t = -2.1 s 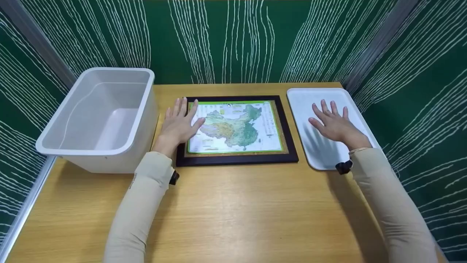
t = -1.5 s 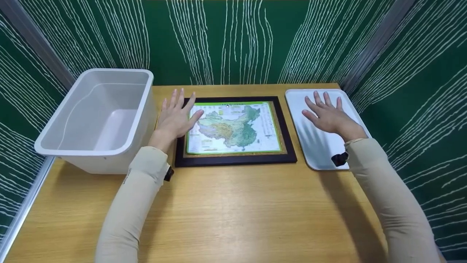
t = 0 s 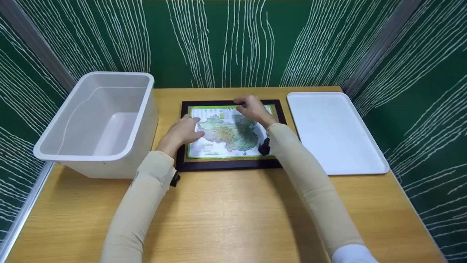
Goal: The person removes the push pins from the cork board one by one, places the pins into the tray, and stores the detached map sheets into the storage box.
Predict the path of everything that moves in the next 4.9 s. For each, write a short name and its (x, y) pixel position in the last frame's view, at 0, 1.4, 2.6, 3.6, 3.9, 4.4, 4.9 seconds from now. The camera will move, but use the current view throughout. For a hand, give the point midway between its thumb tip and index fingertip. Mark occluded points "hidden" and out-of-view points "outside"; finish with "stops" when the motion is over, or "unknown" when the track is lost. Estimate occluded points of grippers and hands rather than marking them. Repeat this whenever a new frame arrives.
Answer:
left hand: (212, 124) (215, 142) (216, 138) stops
right hand: (245, 103) (235, 112) (238, 108) stops

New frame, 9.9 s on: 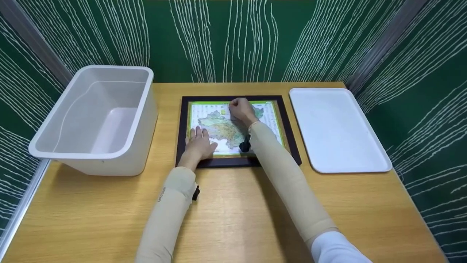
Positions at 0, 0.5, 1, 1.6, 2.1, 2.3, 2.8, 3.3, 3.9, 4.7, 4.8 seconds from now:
small metal push pin: hidden hidden hidden (231, 103) (232, 103) (232, 103) (233, 103) (234, 102) (236, 104) (247, 108) (250, 110)
right hand: (241, 107) (240, 102) (242, 101) (241, 101) (242, 102) (242, 101) (242, 102) (243, 101) (246, 102) (257, 107) (260, 108)

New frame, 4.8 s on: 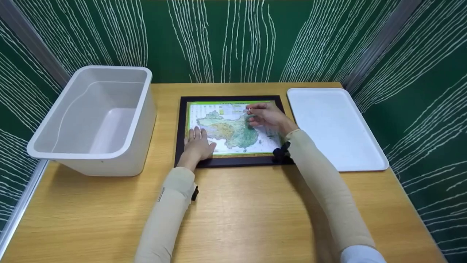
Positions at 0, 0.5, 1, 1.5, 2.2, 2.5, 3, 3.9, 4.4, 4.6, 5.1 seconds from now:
small metal push pin: (248, 110) (272, 111) (297, 112) (309, 117) (313, 121) stops
right hand: (258, 108) (281, 108) (306, 109) (319, 114) (323, 119) stops

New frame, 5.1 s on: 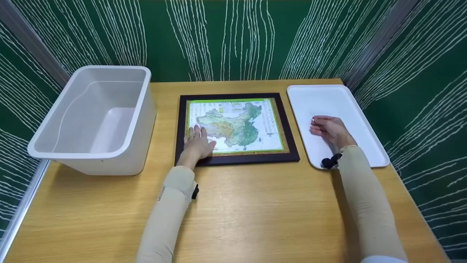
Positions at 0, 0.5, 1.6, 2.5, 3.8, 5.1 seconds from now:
right hand: (322, 117) (321, 118) (320, 119) (321, 118) (293, 118) (289, 120)

